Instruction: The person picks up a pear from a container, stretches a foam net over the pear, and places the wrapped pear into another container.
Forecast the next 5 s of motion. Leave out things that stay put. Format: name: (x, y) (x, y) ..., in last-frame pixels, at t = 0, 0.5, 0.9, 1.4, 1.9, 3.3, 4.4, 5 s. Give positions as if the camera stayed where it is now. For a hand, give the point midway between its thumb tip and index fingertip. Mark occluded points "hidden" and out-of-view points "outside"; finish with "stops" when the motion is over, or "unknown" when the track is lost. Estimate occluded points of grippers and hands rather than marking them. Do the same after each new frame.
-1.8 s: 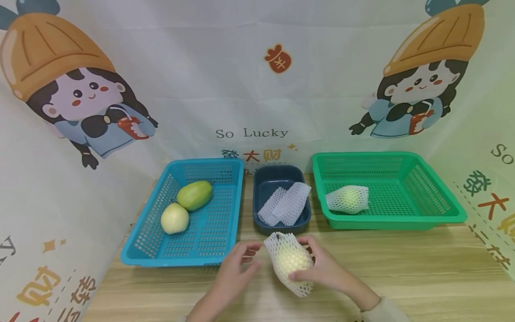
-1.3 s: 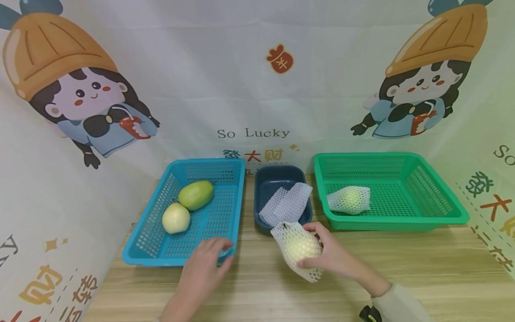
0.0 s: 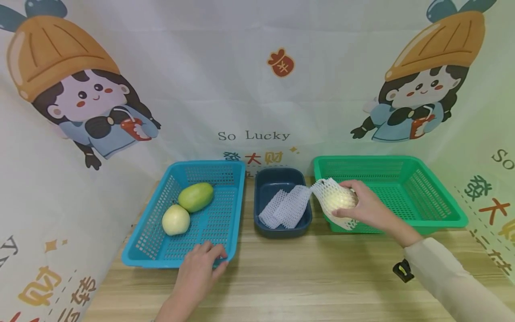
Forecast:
pear wrapped in white foam net: (337, 202) (350, 193) (351, 188) (367, 181) (379, 178) (401, 209) stops
right hand: (325, 195) (337, 188) (340, 184) (354, 177) (363, 174) (374, 197) (352, 188) (325, 194)

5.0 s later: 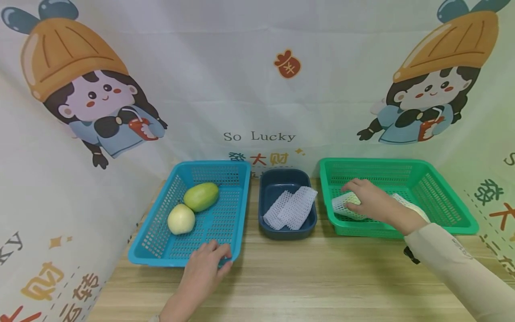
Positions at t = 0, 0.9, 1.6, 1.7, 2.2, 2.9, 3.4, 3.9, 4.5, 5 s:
left hand: (227, 255) (227, 254) (227, 249) (225, 243) (208, 209) (199, 184) (201, 186) (210, 193) stops
right hand: (331, 196) (327, 219) stops

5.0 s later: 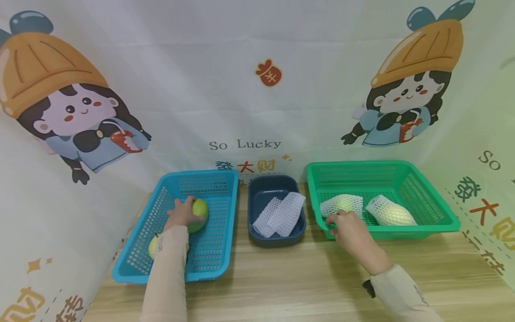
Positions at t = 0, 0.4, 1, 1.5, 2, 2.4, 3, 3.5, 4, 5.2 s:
large green pear: (196, 214) (197, 216) (204, 202) (230, 216) (267, 247) (280, 272) (282, 283) (283, 286) stops
left hand: (198, 205) (196, 203) (203, 190) (226, 202) (261, 232) (273, 255) (276, 268) (276, 273) (275, 272) (272, 276)
right hand: (318, 224) (318, 224) (317, 224) (318, 224) (318, 224) (318, 224) (318, 223) (318, 224) (318, 224) (290, 190)

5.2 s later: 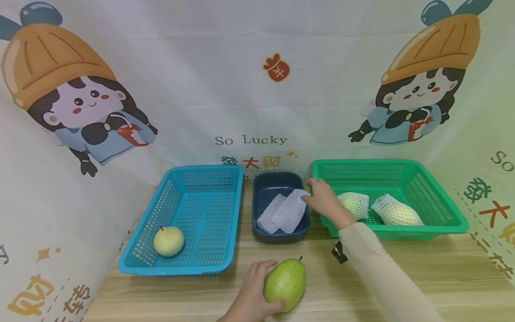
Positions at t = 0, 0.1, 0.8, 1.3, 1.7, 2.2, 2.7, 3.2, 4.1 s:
white foam net sleeve: (291, 211) (291, 211) (289, 212) (288, 213) (291, 211) (299, 204) (313, 214) (329, 241) (330, 261)
left hand: (275, 273) (274, 272) (278, 276) (278, 275) (278, 275) (277, 277) (274, 280) stops
right hand: (295, 187) (292, 186) (286, 193) (290, 193) (291, 189) (303, 179) (319, 187) (333, 212) (337, 236)

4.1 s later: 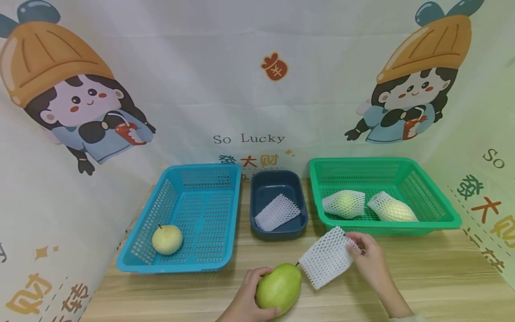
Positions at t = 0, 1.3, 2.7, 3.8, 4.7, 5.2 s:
white foam net sleeve: (327, 258) (323, 259) (314, 258) (309, 260) (307, 258) (306, 254)
left hand: (271, 280) (271, 281) (271, 280) (272, 281) (285, 278) (283, 278)
right hand: (334, 233) (331, 236) (320, 231) (303, 227) (301, 227) (310, 226)

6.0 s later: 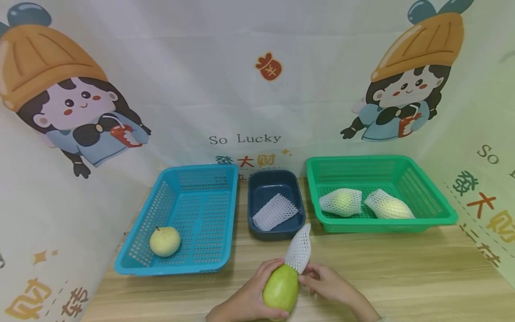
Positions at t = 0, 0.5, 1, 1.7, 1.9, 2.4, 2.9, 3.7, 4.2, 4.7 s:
large green pear: (281, 289) (281, 290) (282, 289) (281, 288) (280, 288) (280, 289) (280, 291) (281, 293) (292, 295) (298, 295)
white foam net sleeve: (299, 249) (299, 248) (298, 248) (301, 256) (297, 256) (294, 257) (291, 258) (290, 253) (295, 255) (301, 254)
right hand: (290, 268) (286, 263) (293, 262) (295, 278) (295, 278) (294, 284) (292, 286) (271, 284) (285, 285) (293, 284)

